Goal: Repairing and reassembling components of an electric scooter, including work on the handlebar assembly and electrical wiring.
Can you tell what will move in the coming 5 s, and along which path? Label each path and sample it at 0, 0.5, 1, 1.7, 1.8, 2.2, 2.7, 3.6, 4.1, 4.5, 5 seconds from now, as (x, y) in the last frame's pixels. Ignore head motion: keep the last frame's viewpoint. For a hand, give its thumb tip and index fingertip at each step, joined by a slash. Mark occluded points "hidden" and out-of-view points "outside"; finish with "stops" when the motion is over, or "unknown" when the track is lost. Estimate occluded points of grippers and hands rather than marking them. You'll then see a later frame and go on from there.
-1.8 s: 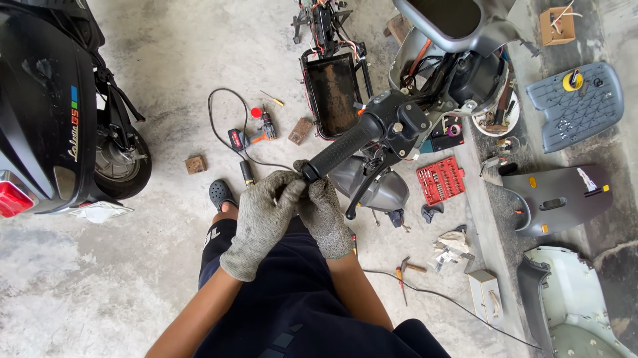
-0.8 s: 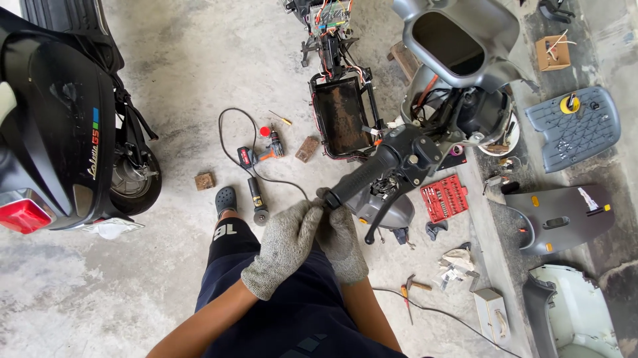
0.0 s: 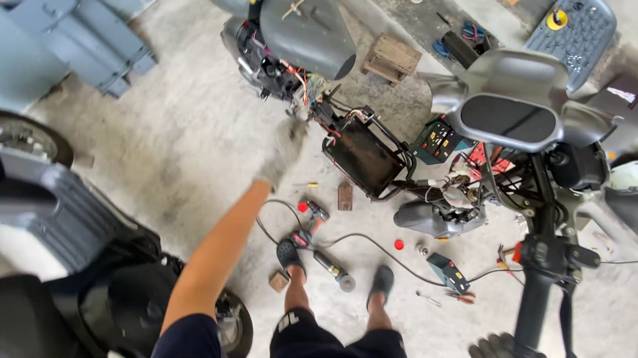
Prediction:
yellow and black screwdriver: hidden hidden hidden (353, 331) (366, 342) outside outside outside outside outside outside
black handlebar end cap: hidden hidden hidden (468, 308) (464, 301) (461, 291) (451, 280) (443, 283) (450, 292) (455, 306) (457, 312)

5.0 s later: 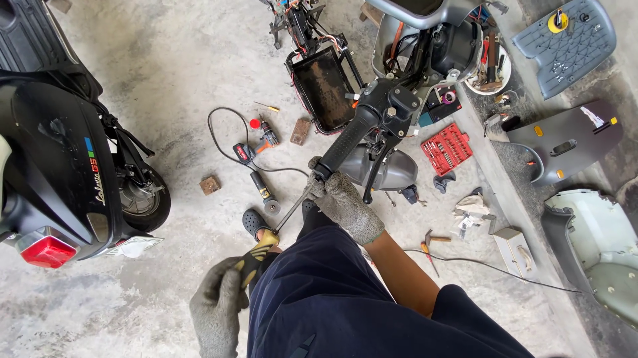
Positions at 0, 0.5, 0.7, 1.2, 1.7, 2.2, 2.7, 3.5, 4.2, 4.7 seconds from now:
yellow and black screwdriver: (266, 243) (272, 243) (276, 241) (272, 241) (271, 242) (272, 238) (276, 233) (285, 237) (279, 235) (276, 238)
left hand: (234, 271)/(236, 265) (261, 277)/(250, 259) (252, 272)/(248, 248) (240, 267)/(242, 249) (252, 275)/(242, 254) (245, 276)/(242, 248) (242, 272)/(252, 244) (253, 266)/(266, 262) (270, 271)/(251, 250) (271, 275)/(248, 254)

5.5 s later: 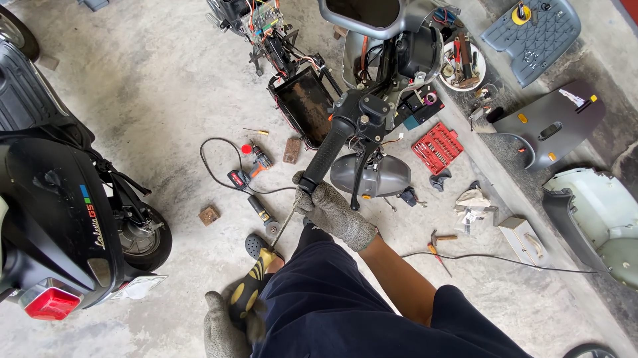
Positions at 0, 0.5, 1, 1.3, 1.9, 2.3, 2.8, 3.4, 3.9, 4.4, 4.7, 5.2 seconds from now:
yellow and black screwdriver: (264, 261) (267, 263) (266, 264) (264, 265) (268, 270) (268, 267) (261, 262) (264, 260) (267, 263) (265, 269) (260, 272) (237, 273)
black handlebar end cap: (307, 186) (306, 186) (304, 189) (304, 190) (303, 192) (305, 187) (306, 187) (307, 185) (308, 185) (303, 187) (302, 190) (288, 194)
left hand: (216, 287)/(239, 278) (213, 300)/(255, 286) (233, 301)/(250, 281) (247, 299)/(237, 283) (245, 300)/(254, 283) (274, 300)/(253, 272) (250, 292)/(251, 272) (239, 286)/(256, 278) (240, 283)/(266, 271) (269, 296)/(248, 270) (264, 303)/(243, 284) (225, 310)/(201, 295)
right hand: (320, 190)/(294, 180) (317, 192)/(292, 181) (318, 196)/(291, 183) (317, 196)/(291, 184) (317, 199)/(291, 186) (320, 193)/(294, 182) (325, 192)/(290, 181) (323, 189)/(291, 181) (322, 190)/(295, 182) (316, 192)/(288, 184) (313, 195)/(285, 188) (273, 227)/(266, 224)

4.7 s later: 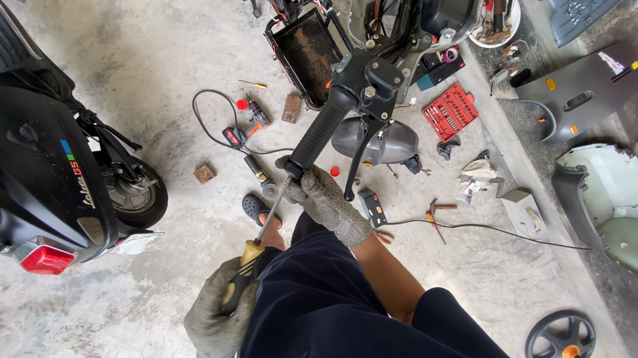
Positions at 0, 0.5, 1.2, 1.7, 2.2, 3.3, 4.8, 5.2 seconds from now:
yellow and black screwdriver: (250, 255) (226, 255) (228, 255) (229, 253) (233, 250) (234, 249) (234, 244) (260, 241)
black handlebar end cap: (294, 170) (272, 175) (272, 175) (272, 175) (272, 175) (272, 175) (272, 175) (277, 168)
left hand: (253, 286)/(232, 267) (212, 293)/(188, 277) (204, 308)/(186, 289) (202, 311)/(191, 289) (198, 312)/(188, 289) (210, 313)/(190, 289) (212, 303)/(190, 269) (212, 281)/(238, 271)
right hand: (307, 176)/(277, 166) (264, 208)/(257, 204) (263, 207)/(254, 204) (260, 208)/(251, 206) (266, 209)/(259, 206) (264, 210)/(254, 210) (269, 202)/(262, 206) (315, 165)/(283, 150)

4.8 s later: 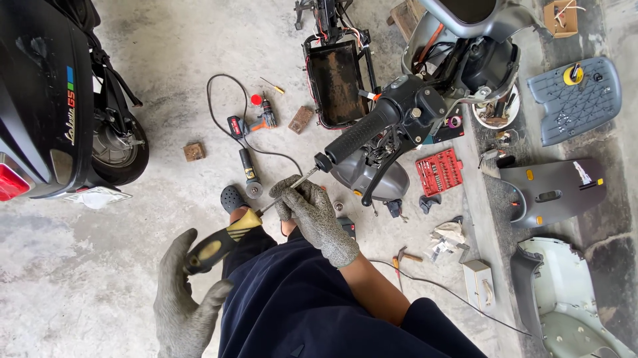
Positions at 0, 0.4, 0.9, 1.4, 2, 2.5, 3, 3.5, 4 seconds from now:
yellow and black screwdriver: (246, 223) (255, 230) (259, 228) (263, 227) (271, 217) (281, 215) (278, 215) (286, 218) (290, 216)
black handlebar end cap: (323, 162) (324, 162) (327, 163) (325, 163) (325, 158) (340, 155) (338, 153) (331, 155) (337, 155)
scooter handlebar assembly with gray display housing: (461, 52) (461, 52) (461, 52) (458, 52) (449, 48) (456, 51) (450, 45) (448, 49) (460, 44)
left hand: (214, 276)/(188, 236) (197, 256)/(221, 256) (224, 249)/(219, 232) (229, 257)/(236, 235) (252, 258)/(245, 233) (263, 259)/(257, 233) (265, 273)/(256, 243) (265, 269)/(265, 249) (258, 258)/(256, 240)
right hand: (283, 193)/(273, 196) (345, 172)/(313, 149) (338, 165)/(314, 156) (342, 166)/(319, 155) (358, 158)/(333, 148) (377, 152)/(351, 143) (378, 153)/(352, 144) (371, 152)/(345, 143) (375, 151)/(347, 143)

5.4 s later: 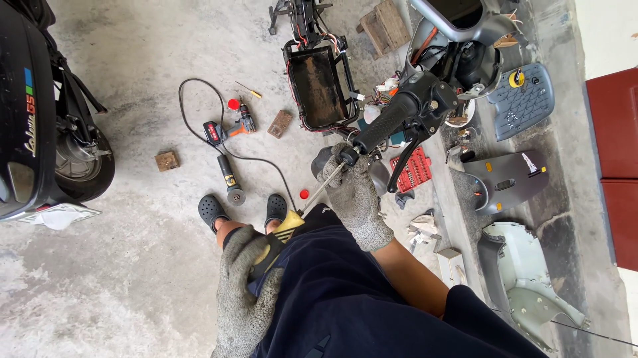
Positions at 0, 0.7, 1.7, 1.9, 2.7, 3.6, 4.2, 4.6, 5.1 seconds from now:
yellow and black screwdriver: (289, 225) (291, 230) (269, 255) (272, 253) (304, 335) outside outside outside outside
black handlebar end cap: (349, 156) (350, 164) (337, 237) (344, 255) outside outside outside outside hidden
scooter handlebar assembly with gray display housing: (455, 53) (456, 61) (428, 116) (428, 116) (428, 116) hidden hidden hidden hidden
left hand: (284, 264)/(259, 237) (257, 265)/(256, 249) (243, 253)/(261, 246) (256, 240)/(273, 243) (306, 312)/(314, 327) outside outside outside outside
right hand: (367, 156)/(340, 149) (365, 168)/(340, 161) (332, 249)/(331, 219) (346, 271)/(338, 234) outside outside outside outside outside

